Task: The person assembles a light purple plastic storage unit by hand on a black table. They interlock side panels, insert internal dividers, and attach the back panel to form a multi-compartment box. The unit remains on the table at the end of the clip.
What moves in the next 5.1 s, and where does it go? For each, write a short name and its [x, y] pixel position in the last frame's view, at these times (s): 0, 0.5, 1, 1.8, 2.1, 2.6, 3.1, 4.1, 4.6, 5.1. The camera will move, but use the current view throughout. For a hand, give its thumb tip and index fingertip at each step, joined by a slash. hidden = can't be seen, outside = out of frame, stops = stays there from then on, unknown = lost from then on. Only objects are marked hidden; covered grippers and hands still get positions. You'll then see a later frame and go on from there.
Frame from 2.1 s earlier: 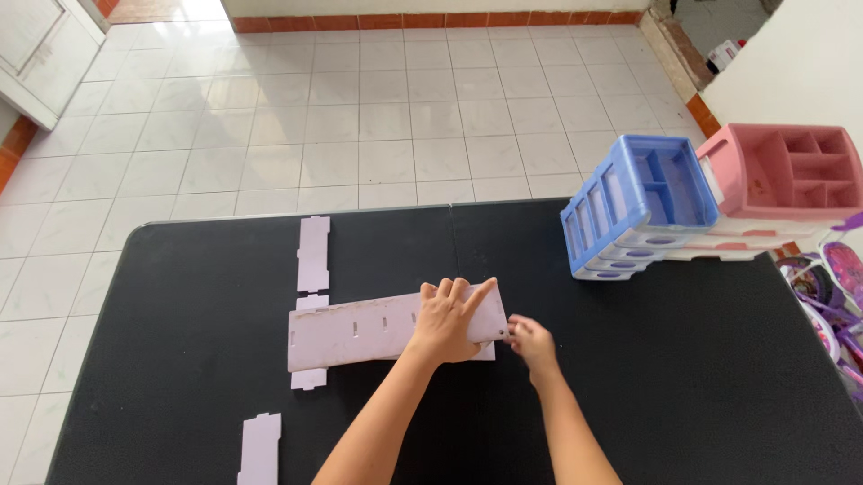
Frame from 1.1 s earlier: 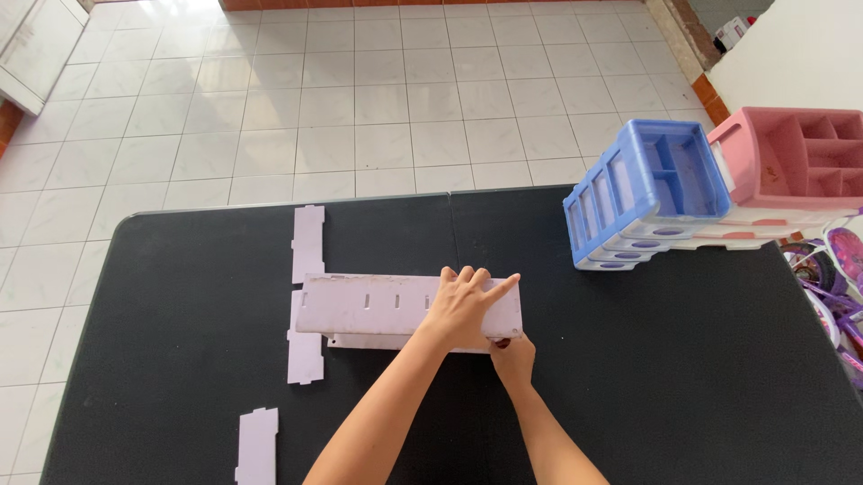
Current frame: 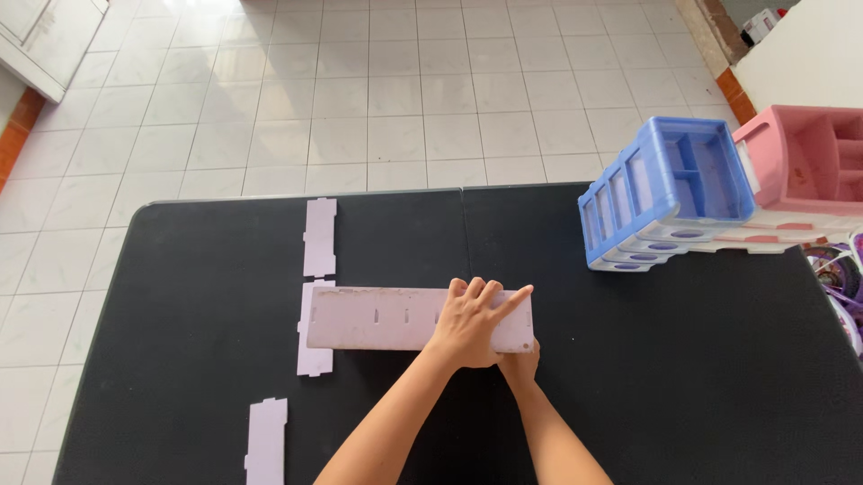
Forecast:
light purple storage box: [419, 321] [418, 320] [414, 310] [460, 295] [460, 313] [460, 292] [464, 317] [453, 282] [452, 279] [455, 292]
long slotted purple side panel: hidden hidden [407, 341] [515, 300] [521, 301] [509, 301] [527, 312] [513, 304] [512, 300] [512, 280]
left hand: [492, 358]/[531, 289] [496, 356]/[528, 285] [493, 337]/[520, 266] [432, 256]/[392, 184] [417, 276]/[379, 215] [426, 300]/[381, 218] [423, 294]/[376, 219] [371, 245]/[383, 232] [383, 239]/[381, 231] [354, 269]/[378, 270]
right hand: [492, 332]/[504, 322] [488, 338]/[506, 324] [491, 344]/[496, 349] [531, 250]/[535, 229] [528, 252]/[528, 224] [525, 275]/[531, 233] [519, 282]/[527, 240] [546, 234]/[532, 236] [551, 247]/[532, 231] [475, 334]/[456, 241]

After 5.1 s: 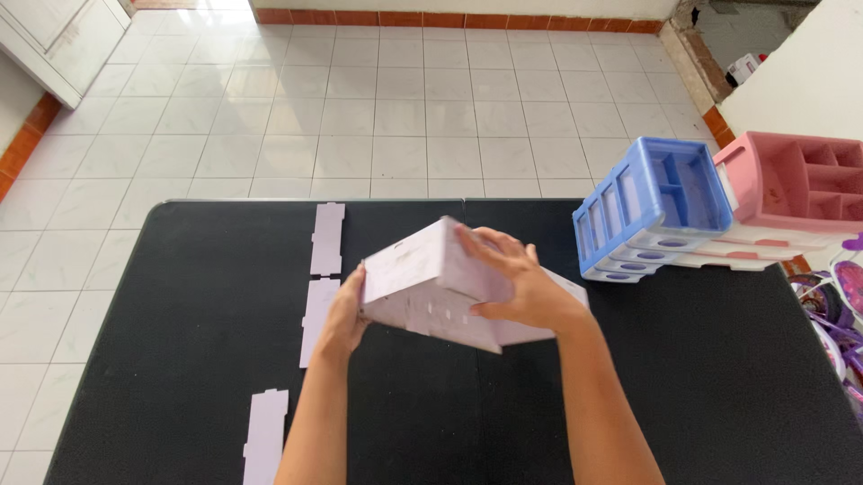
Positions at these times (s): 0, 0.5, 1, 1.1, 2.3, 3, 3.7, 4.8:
light purple storage box: [456, 288] [466, 332] [457, 317] [460, 321] [456, 318] [454, 315] [444, 316] [440, 314]
long slotted purple side panel: [510, 279] [469, 322] [461, 306] [462, 310] [458, 307] [458, 280] [442, 271] [441, 270]
tabbed purple divider: [317, 319] [317, 319] [317, 319] [317, 319] [317, 319] [317, 319] [317, 319] [307, 300]
left hand: [359, 266]/[382, 269] [354, 310]/[363, 303] [368, 276]/[370, 281] [369, 278]/[370, 282] [369, 289]/[351, 250] [371, 317]/[368, 294] [369, 316]/[363, 311] [305, 314]/[297, 307]
right hand: [474, 326]/[460, 237] [415, 358]/[378, 303] [427, 355]/[411, 273] [457, 355]/[445, 276] [560, 315]/[557, 291] [525, 334]/[527, 311] [509, 316]/[515, 316] [485, 292]/[491, 274]

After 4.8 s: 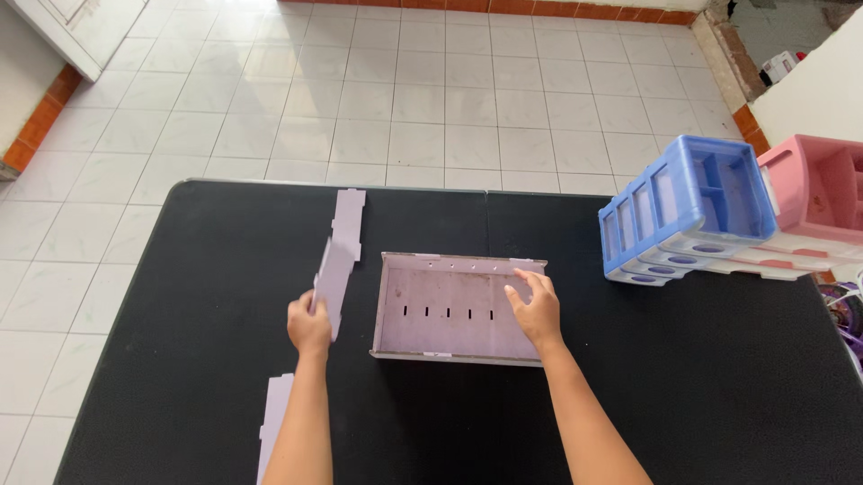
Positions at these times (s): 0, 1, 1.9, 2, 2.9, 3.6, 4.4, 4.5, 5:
light purple storage box: [460, 309] [460, 309] [472, 338] stops
long slotted purple side panel: [464, 264] [458, 263] [446, 286] [445, 289] stops
tabbed purple divider: [330, 287] [524, 299] [503, 301] [502, 302] [517, 305] [506, 302] [502, 307] stops
left hand: [323, 299]/[316, 291] [374, 317]/[359, 291] [429, 306]/[435, 280] [434, 313]/[449, 282] [432, 320]/[449, 281] [423, 314]/[441, 276] [429, 318]/[445, 277] stops
right hand: [508, 289]/[515, 271] [524, 301]/[534, 299] [511, 307]/[512, 302] [514, 308]/[514, 303] [520, 308]/[520, 304] [502, 309]/[502, 304] [502, 315]/[501, 311] stops

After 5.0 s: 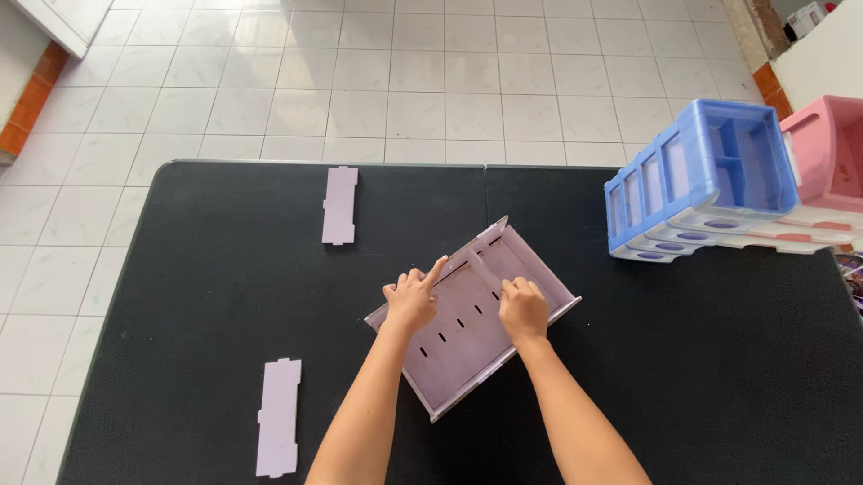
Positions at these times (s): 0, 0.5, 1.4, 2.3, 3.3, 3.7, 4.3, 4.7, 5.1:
light purple storage box: [472, 317] [470, 319] [480, 324] stops
long slotted purple side panel: [441, 269] [439, 275] [424, 318] [425, 311] [428, 310] [427, 309] [427, 304] [432, 308] [429, 317]
tabbed purple divider: [502, 288] [501, 291] [479, 280] stops
left hand: [430, 301]/[445, 259] [413, 301]/[435, 256] [446, 289]/[456, 276] [448, 286]/[454, 283] [438, 307]/[404, 261] [430, 307]/[421, 269] [439, 304]/[420, 271] [432, 276]/[417, 280] [444, 280]/[428, 281]
right hand: [502, 292]/[502, 286] [539, 300]/[578, 283] [527, 298]/[528, 276] [524, 301]/[527, 278] [494, 289]/[484, 280] [489, 292]/[480, 286] [484, 289]/[477, 284] [524, 262]/[539, 256] [520, 278]/[525, 292]

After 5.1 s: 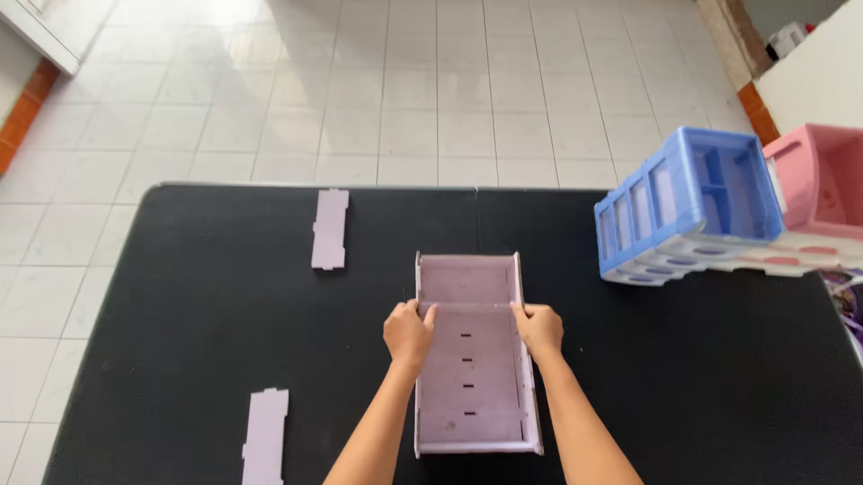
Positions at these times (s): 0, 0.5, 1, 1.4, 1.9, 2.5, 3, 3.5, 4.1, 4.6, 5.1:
light purple storage box: [473, 353] [475, 348] [473, 351] [464, 349] [461, 342] [456, 340] [465, 351] stops
long slotted purple side panel: [418, 353] [420, 351] [418, 361] [408, 360] [400, 347] [395, 360] stops
tabbed purple divider: [264, 443] [264, 443] [264, 443] [264, 443] [264, 443] [282, 428] [378, 311] [449, 310] [453, 344] [457, 346] [463, 350]
left hand: [437, 304]/[421, 305] [404, 291]/[410, 304] [427, 317]/[415, 295] [423, 322]/[410, 285] [410, 310]/[387, 282] [305, 399]/[262, 381] [346, 265]/[350, 266] [415, 272]/[420, 267] [416, 341]/[416, 338] [416, 340]/[418, 339] [420, 343]/[424, 348]
right hand: [513, 301]/[519, 314] [529, 294]/[521, 297] [517, 302]/[515, 300] [504, 313]/[513, 301] [503, 319]/[519, 294] [513, 302]/[535, 288] [527, 281]/[525, 271] [474, 334]/[472, 322] [490, 341]/[487, 338] [487, 348]/[488, 346] [495, 344]/[493, 347]

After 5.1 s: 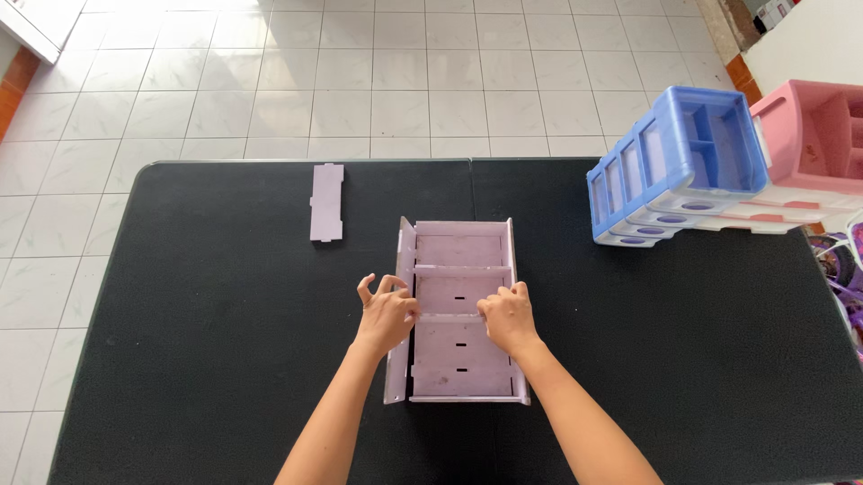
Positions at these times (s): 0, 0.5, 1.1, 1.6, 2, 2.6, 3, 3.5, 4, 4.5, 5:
tabbed purple divider: [456, 318] [462, 322] [467, 321] [475, 314] [474, 314] [474, 313] [477, 312] [473, 318] stops
left hand: [414, 316]/[418, 320] [419, 325]/[421, 327] [437, 327]/[434, 321] [459, 314]/[461, 312] [448, 319]/[460, 314] [453, 320]/[466, 311] [456, 318]/[465, 312] [433, 328]/[434, 308] [427, 326]/[429, 322] [416, 330]/[412, 312] [382, 331]/[338, 313]
right hand: [487, 314]/[486, 317] [480, 319]/[476, 320] [493, 318]/[481, 294] [525, 339]/[520, 310] [522, 338]/[520, 311] [525, 337]/[514, 315] [518, 335]/[517, 313] [469, 324]/[459, 303] [483, 325]/[467, 317] [479, 319]/[465, 313] [491, 309]/[504, 268]

